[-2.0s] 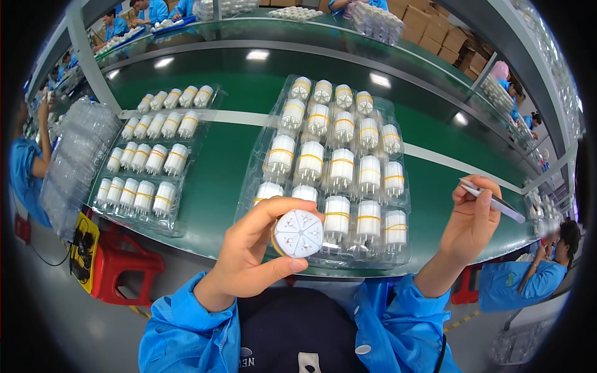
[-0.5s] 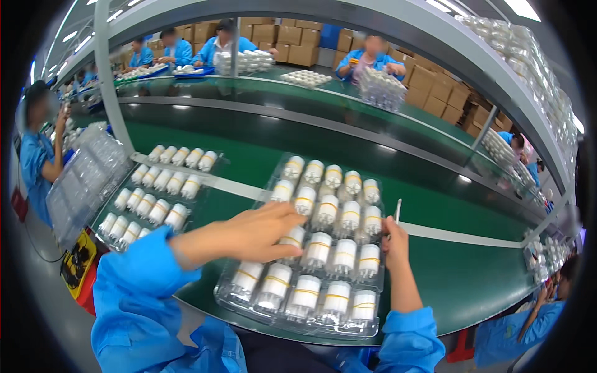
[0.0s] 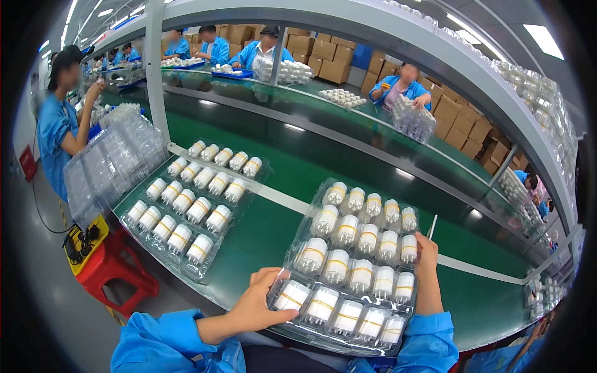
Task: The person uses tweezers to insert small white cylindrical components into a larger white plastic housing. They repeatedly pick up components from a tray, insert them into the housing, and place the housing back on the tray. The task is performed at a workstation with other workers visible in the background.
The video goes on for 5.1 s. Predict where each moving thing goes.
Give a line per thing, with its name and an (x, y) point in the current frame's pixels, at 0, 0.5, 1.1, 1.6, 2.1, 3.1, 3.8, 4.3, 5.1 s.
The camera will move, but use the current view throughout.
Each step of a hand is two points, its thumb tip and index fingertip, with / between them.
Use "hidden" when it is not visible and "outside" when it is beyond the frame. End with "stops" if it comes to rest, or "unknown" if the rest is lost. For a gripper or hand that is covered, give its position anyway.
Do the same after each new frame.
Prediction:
metal tweezers with white tips: (432, 229) (428, 193) (279, 156) (263, 185) (358, 187) (401, 301) (365, 322) (360, 325) (357, 325)
clear plastic tray of white cylinders: (354, 266) (314, 242) (191, 198) (191, 206) (191, 199) stops
white cylindrical housing with yellow band: (291, 297) (222, 264) (125, 206) (126, 211) (126, 204) stops
white cylindrical housing with yellow band: hidden hidden (291, 297) (291, 297) (291, 297) (301, 306) (311, 315) stops
left hand: (296, 314)/(288, 276) (228, 286)/(226, 235) (129, 218)/(135, 191) (110, 210)/(120, 206) (180, 280)/(173, 261) (302, 316)/(307, 283) (311, 326)/(319, 293) stops
right hand: (417, 233)/(415, 238) (404, 195)/(399, 196) (265, 160)/(265, 165) (253, 191)/(252, 194) (371, 163)/(349, 165) (397, 299)/(394, 294) (337, 324)/(340, 311) (332, 325)/(334, 313) (330, 323)/(330, 314)

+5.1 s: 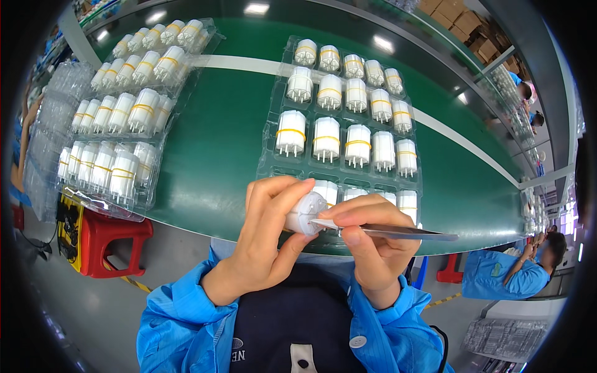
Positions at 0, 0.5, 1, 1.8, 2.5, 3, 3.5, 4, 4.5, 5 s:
metal tweezers with white tips: (382, 230) (395, 217) (384, 228) (386, 222) (381, 227) (380, 226) (378, 223) (373, 230) (383, 231) (383, 231)
white cylindrical housing with yellow band: (305, 214) (304, 217) (303, 222) (300, 219) (296, 219) (295, 218) (294, 217) (294, 215) (291, 224) (292, 224)
left hand: (307, 234)/(309, 183) (309, 241)/(312, 186) (313, 248)/(315, 192) (301, 232)/(311, 192) (298, 231)/(304, 195) (300, 229)/(302, 193) (298, 229)/(303, 194) (298, 227)/(301, 193) (308, 248)/(300, 197) (307, 250)/(303, 199)
right hand: (338, 230)/(337, 216) (367, 229)/(360, 203) (335, 234)/(339, 212) (345, 226)/(343, 210) (337, 226)/(339, 213) (339, 228)/(339, 212) (339, 223)/(336, 211) (326, 223)/(327, 210) (333, 229)/(337, 211) (330, 230)/(333, 214)

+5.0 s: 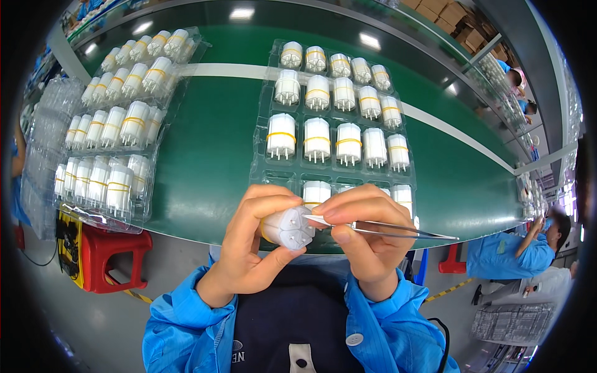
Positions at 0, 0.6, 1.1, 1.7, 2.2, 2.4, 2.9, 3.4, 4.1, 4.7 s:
metal tweezers with white tips: (378, 228) (381, 226) (377, 228) (367, 226) (377, 231) (384, 212) (380, 227) stops
white cylindrical housing with yellow band: (287, 227) (289, 229) (287, 225) (286, 220) (285, 224) (296, 220) (294, 217) (294, 218) (292, 215) (294, 220)
left hand: (304, 251)/(296, 201) (304, 252)/(298, 202) (303, 247)/(295, 199) (288, 232)/(289, 195) (309, 238)/(279, 198) (300, 239)/(298, 188) (295, 232)/(294, 192) (290, 231)/(296, 194) (292, 229)/(297, 192) (290, 229)/(298, 198)
right hand: (325, 230)/(327, 214) (332, 225)/(333, 212) (328, 223)/(328, 211) (317, 215)/(315, 205) (343, 238)/(334, 213) (351, 223)/(347, 194) (338, 232)/(337, 210) (332, 234)/(332, 219) (321, 231)/(320, 220) (334, 234)/(334, 216)

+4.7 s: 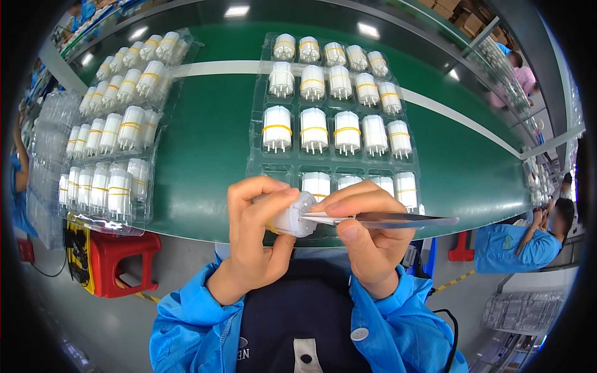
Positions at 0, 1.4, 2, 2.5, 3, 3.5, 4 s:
metal tweezers with white tips: (380, 220) (385, 219) (382, 222) (383, 219) (395, 210) (385, 223) (382, 221)
left hand: (290, 223)/(294, 191) (290, 230)/(296, 192) (292, 234)/(297, 192) (291, 225)/(291, 190) (294, 221)/(293, 184) (303, 230)/(302, 184) (289, 224)/(297, 182)
right hand: (331, 227)/(330, 208) (332, 223)/(331, 207) (328, 223)/(327, 207) (325, 215)/(325, 204) (353, 219)/(350, 200) (335, 225)/(336, 206) (330, 222)/(329, 206)

